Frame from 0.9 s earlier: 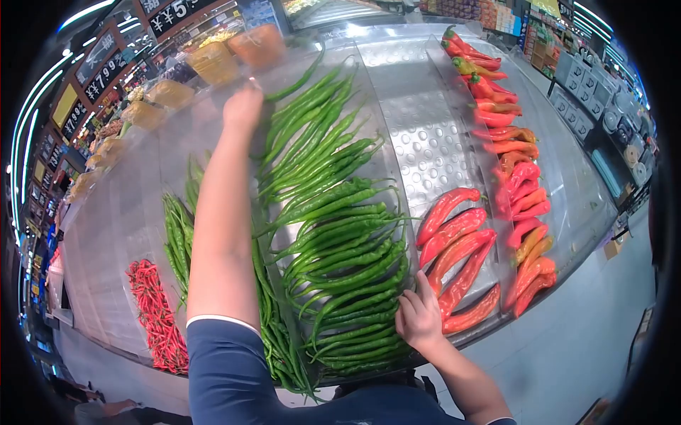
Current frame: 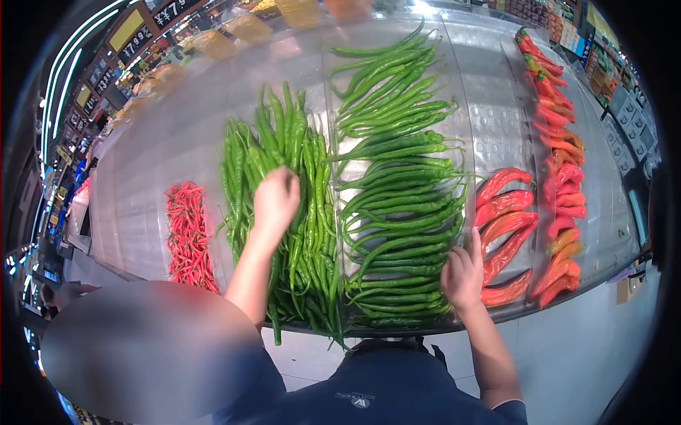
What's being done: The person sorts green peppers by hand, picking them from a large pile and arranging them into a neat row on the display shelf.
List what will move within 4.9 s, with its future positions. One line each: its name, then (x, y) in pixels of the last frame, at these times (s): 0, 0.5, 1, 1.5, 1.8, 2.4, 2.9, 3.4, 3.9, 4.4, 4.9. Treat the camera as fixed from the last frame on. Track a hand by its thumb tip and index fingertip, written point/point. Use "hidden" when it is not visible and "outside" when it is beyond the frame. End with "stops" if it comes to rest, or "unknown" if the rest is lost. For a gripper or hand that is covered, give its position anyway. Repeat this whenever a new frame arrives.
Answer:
slender green pepper: hidden hidden (253, 154) (321, 50) (381, 33) (386, 41) (377, 46) stops
long thick green pepper: hidden hidden hidden hidden hidden hidden hidden (271, 277) (268, 261) (217, 275) (418, 320)
left hand: (295, 179)/(292, 178) (299, 203)/(290, 204) (261, 169)/(270, 172) (308, 88)/(301, 69) (335, 54)/(344, 41) (351, 39)/(349, 41) (365, 71)/(375, 59) (316, 315)/(320, 309) (270, 285)/(264, 275) (226, 320)/(227, 311) (365, 324)/(379, 310)
right hand: (454, 263)/(454, 254) (454, 262)/(455, 255) (453, 264)/(455, 262) (454, 263)/(457, 264) (453, 263)/(456, 260) (452, 265)/(455, 254) (453, 263)/(455, 250) (450, 261)/(451, 248) (453, 259)/(453, 250) (452, 260)/(453, 251) (471, 259)/(465, 241)

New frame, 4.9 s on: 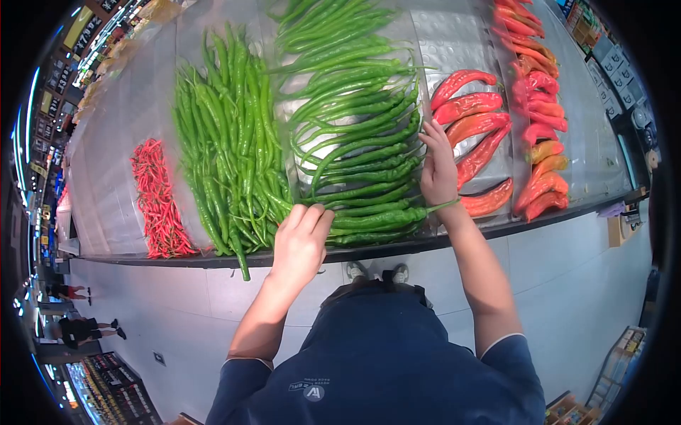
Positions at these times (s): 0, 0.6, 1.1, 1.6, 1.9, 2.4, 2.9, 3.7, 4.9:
long thick green pepper: (375, 221) (380, 237) (382, 236) (363, 233) (355, 232) (352, 231) (346, 231) (346, 226) (340, 223)
left hand: (319, 233)/(330, 214) (345, 244)/(349, 237) (361, 250)/(363, 238) (367, 261)/(362, 243) (325, 249)/(323, 232) (324, 237)/(323, 230) (275, 225)/(289, 222) (261, 222)/(235, 204) (283, 290)/(277, 284)
right hand: (434, 156)/(422, 134) (432, 159)/(418, 139) (430, 166)/(412, 146) (428, 173)/(412, 151) (396, 247)/(390, 238) (390, 239)/(386, 231) (385, 255)/(385, 231) (373, 246)/(375, 229) (373, 238)/(372, 223)

